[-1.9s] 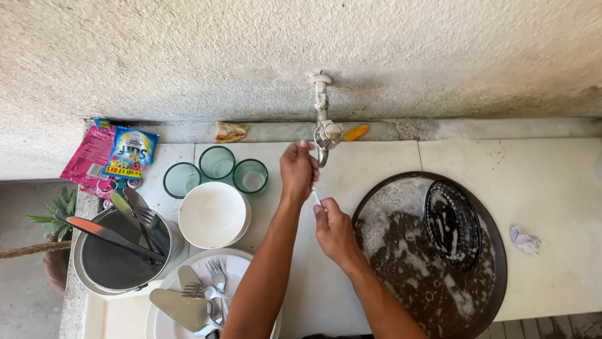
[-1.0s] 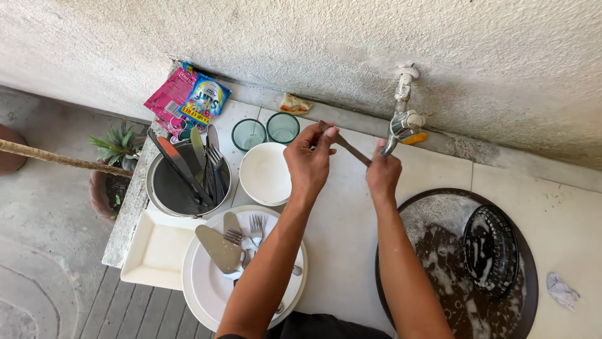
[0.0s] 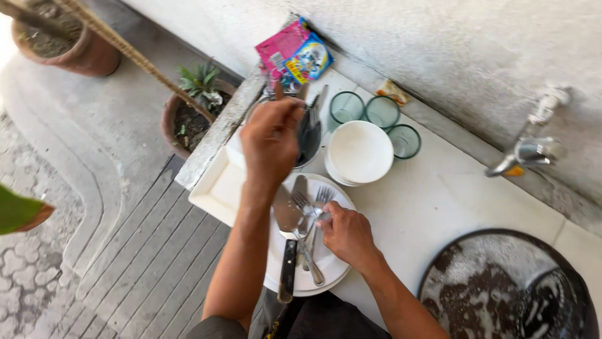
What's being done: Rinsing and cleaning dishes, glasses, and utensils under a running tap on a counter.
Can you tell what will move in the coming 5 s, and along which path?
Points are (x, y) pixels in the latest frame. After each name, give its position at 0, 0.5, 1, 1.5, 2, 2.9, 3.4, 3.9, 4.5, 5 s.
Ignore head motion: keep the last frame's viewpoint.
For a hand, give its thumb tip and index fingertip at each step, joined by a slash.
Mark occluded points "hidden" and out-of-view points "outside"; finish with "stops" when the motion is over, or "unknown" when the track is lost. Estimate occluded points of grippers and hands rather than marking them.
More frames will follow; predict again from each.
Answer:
steel fork: (320, 211) (324, 161) (401, 149) (453, 203) (443, 206) (471, 168) (468, 178) (476, 194) (466, 197) (474, 168)
left hand: (299, 110)/(296, 102) (311, 138)/(312, 132) (397, 154)/(398, 143) (454, 178)/(455, 180) (458, 163)/(469, 173) (468, 154)/(475, 161) (467, 153)/(461, 172) (479, 160)/(476, 166) (469, 155)/(475, 164) (484, 158)/(483, 161)
right hand: (319, 224)/(326, 211) (325, 171)/(329, 170) (404, 169)/(403, 150) (461, 185)/(455, 189) (467, 173)/(463, 169) (476, 175)/(467, 169) (447, 205)/(449, 199) (462, 207)/(448, 210) (463, 208)/(454, 208) (472, 169)/(477, 160)

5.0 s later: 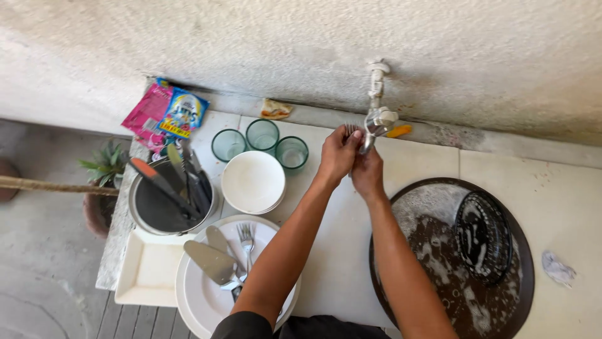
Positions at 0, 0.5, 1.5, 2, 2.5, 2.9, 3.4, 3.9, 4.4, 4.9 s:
steel fork: (352, 146) (303, 167) (155, 207) hidden hidden hidden hidden hidden hidden hidden
pair of steel forks: (248, 250) (248, 250) (248, 250) (263, 248) (342, 195) (349, 187) (347, 179) (349, 172) (347, 180) (355, 175)
left hand: (358, 132)/(361, 135) (309, 153)/(311, 151) (169, 211)/(140, 200) (249, 218)/(247, 213) (349, 178)/(346, 177) (352, 162)/(353, 166) (359, 151)/(362, 160) (356, 149)/(363, 163) (352, 153)/(355, 169) (360, 156)/(356, 157)
right hand: (355, 145)/(356, 136) (306, 189)/(305, 183) (214, 237)/(215, 226) (264, 223)/(262, 217) (355, 160)/(352, 161) (357, 148)/(355, 151) (372, 149)/(363, 147) (360, 149)/(361, 152) (362, 141)/(354, 149) (362, 144)/(363, 141)

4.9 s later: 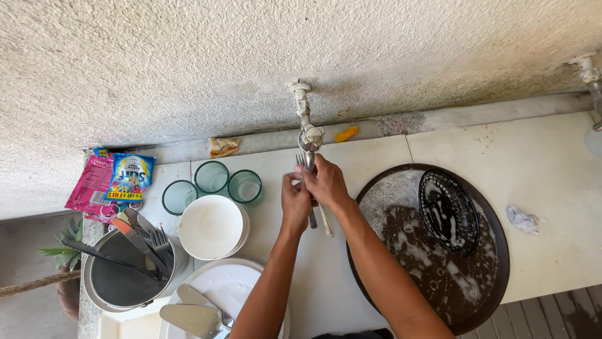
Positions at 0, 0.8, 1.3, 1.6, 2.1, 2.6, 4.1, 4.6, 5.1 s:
pair of steel forks: (311, 193) (292, 163) (297, 171) (290, 173) (268, 190) (202, 242) hidden hidden hidden
all-steel cake server: (198, 299) (198, 299) (198, 299) (198, 299) (198, 299) (198, 299) (304, 174) (306, 164) (286, 143)
left hand: (307, 176)/(304, 177) (297, 157)/(296, 151) (302, 160)/(309, 157) (292, 164)/(300, 163) (259, 184)/(264, 177) (190, 237)/(204, 224) (297, 175)/(277, 167) (295, 156)/(297, 158) (287, 153)/(282, 150)
right hand: (304, 165)/(305, 161) (303, 167)/(300, 160) (308, 164)/(310, 178) (304, 173)/(302, 187) (298, 160)/(287, 170) (235, 244)/(246, 258) (308, 174)/(305, 171) (312, 177)/(307, 183) (298, 159)/(298, 165)

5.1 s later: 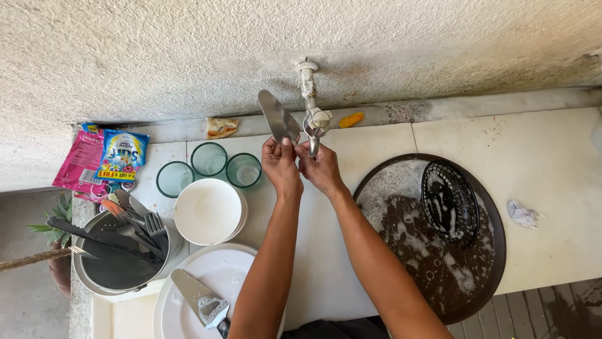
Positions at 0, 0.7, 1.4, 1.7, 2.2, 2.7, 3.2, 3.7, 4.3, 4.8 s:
all-steel cake server: (285, 130) (307, 172) (314, 168) (309, 171) (310, 182) (298, 154) (282, 136) (293, 133) (324, 191) (284, 143)
left hand: (286, 141)/(281, 137) (285, 142)/(294, 156) (320, 152)/(312, 152) (295, 140)/(302, 155) (284, 142)/(295, 148) (299, 138)/(302, 132) (279, 141)/(294, 132) (294, 134)/(301, 132) (296, 140)/(302, 155) (276, 158)/(271, 151)
right hand: (297, 147)/(298, 154) (319, 198)/(324, 201) (316, 186)/(316, 180) (308, 193)/(312, 183) (316, 205)/(316, 194) (298, 159)/(302, 157) (287, 131)/(291, 135) (310, 163)/(306, 170) (340, 223)/(352, 240) (304, 166)/(303, 164)

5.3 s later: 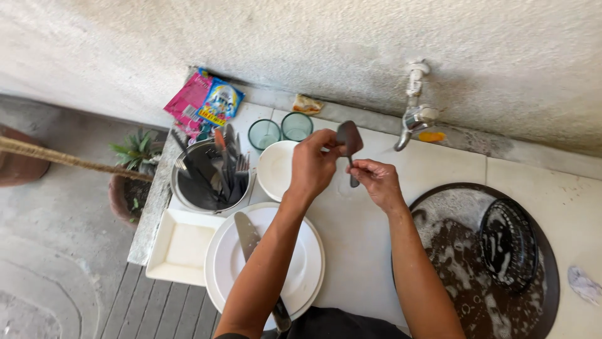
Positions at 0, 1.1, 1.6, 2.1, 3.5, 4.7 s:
all-steel cake server: (349, 146) (201, 181) (206, 178) stops
black-handled cake server: (256, 259) (256, 259) (285, 260) (374, 179) (381, 179) (384, 173)
left hand: (340, 147)/(335, 142) (194, 192)/(184, 183) (205, 210)/(165, 214) (380, 168)/(382, 167) (387, 161)/(388, 168) (387, 164)/(389, 179)
right hand: (353, 170)/(350, 164) (242, 250)/(259, 240) (292, 280)/(299, 261) (369, 192)/(389, 185) (387, 150)/(390, 148) (390, 155)/(391, 153)

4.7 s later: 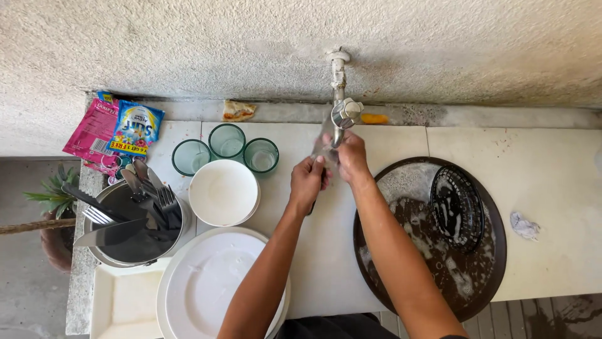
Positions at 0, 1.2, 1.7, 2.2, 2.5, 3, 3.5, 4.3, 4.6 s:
black-handled cake server: (323, 162) (327, 156) (330, 163) (332, 158) (313, 141) (282, 177) (124, 202) (135, 181) (135, 181)
white bowl: (223, 192) (223, 192) (223, 192) (223, 192) (223, 192) (223, 192) (223, 192) (223, 192) (207, 190)
left hand: (321, 155)/(328, 169) (325, 132)/(328, 136) (305, 118)/(316, 139) (317, 117)/(322, 124) (308, 135)/(304, 125) (257, 181)/(243, 161) (72, 250)/(58, 238) (150, 238)/(143, 236) (195, 223)/(171, 225)
right hand: (323, 144)/(324, 142) (335, 141)/(339, 149) (332, 160)/(336, 172) (330, 165)/(329, 171) (312, 141)/(312, 143) (272, 176)/(268, 177) (93, 231)/(93, 218) (207, 190)/(226, 169) (228, 193)/(235, 196)

